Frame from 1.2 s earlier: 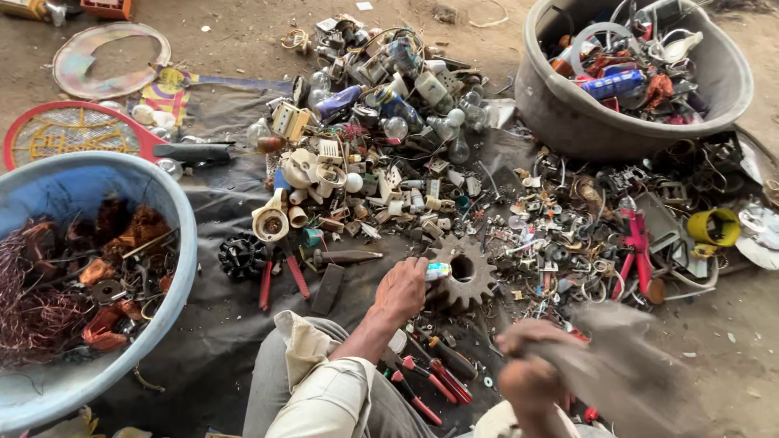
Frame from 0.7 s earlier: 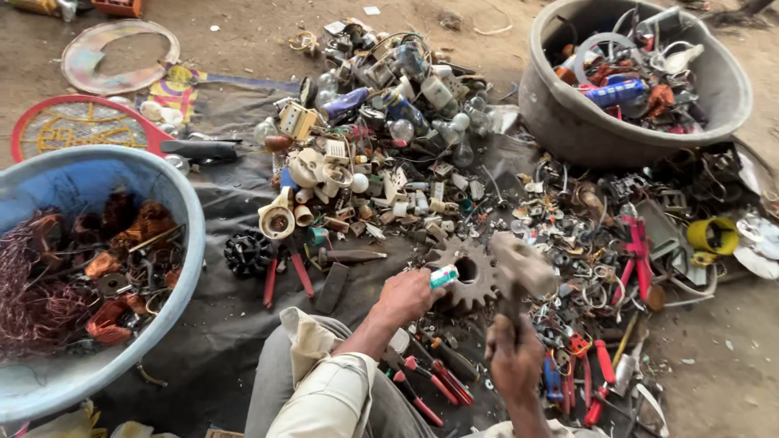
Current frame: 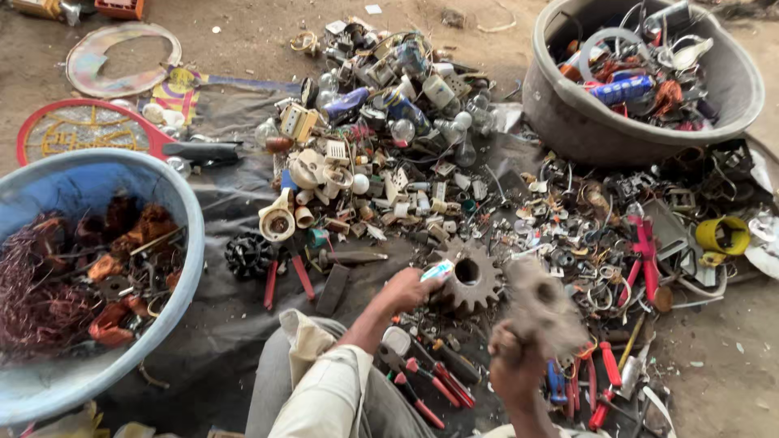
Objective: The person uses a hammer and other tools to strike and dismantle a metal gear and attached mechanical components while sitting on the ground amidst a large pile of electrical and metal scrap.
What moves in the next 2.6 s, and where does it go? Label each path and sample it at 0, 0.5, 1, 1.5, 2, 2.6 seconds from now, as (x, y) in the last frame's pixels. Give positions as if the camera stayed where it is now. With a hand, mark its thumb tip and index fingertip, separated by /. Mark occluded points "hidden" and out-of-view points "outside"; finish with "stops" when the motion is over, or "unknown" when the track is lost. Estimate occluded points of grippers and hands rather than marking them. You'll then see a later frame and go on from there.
metal hammer: (536, 316) (507, 281) (486, 310) (494, 301) stops
small teal and white component: (438, 270) (435, 272) (421, 267) (395, 241) (401, 240) (467, 335)
left hand: (439, 281)/(424, 289) (429, 283)/(419, 272) (414, 273)/(411, 254) (395, 255)/(389, 242) (410, 260)/(402, 237) (435, 295)/(433, 266)
right hand: (503, 326)/(496, 328) (492, 310)/(490, 319) (463, 324)/(478, 324) (430, 271)/(440, 252) (568, 251)/(586, 241) (475, 332)/(475, 313)

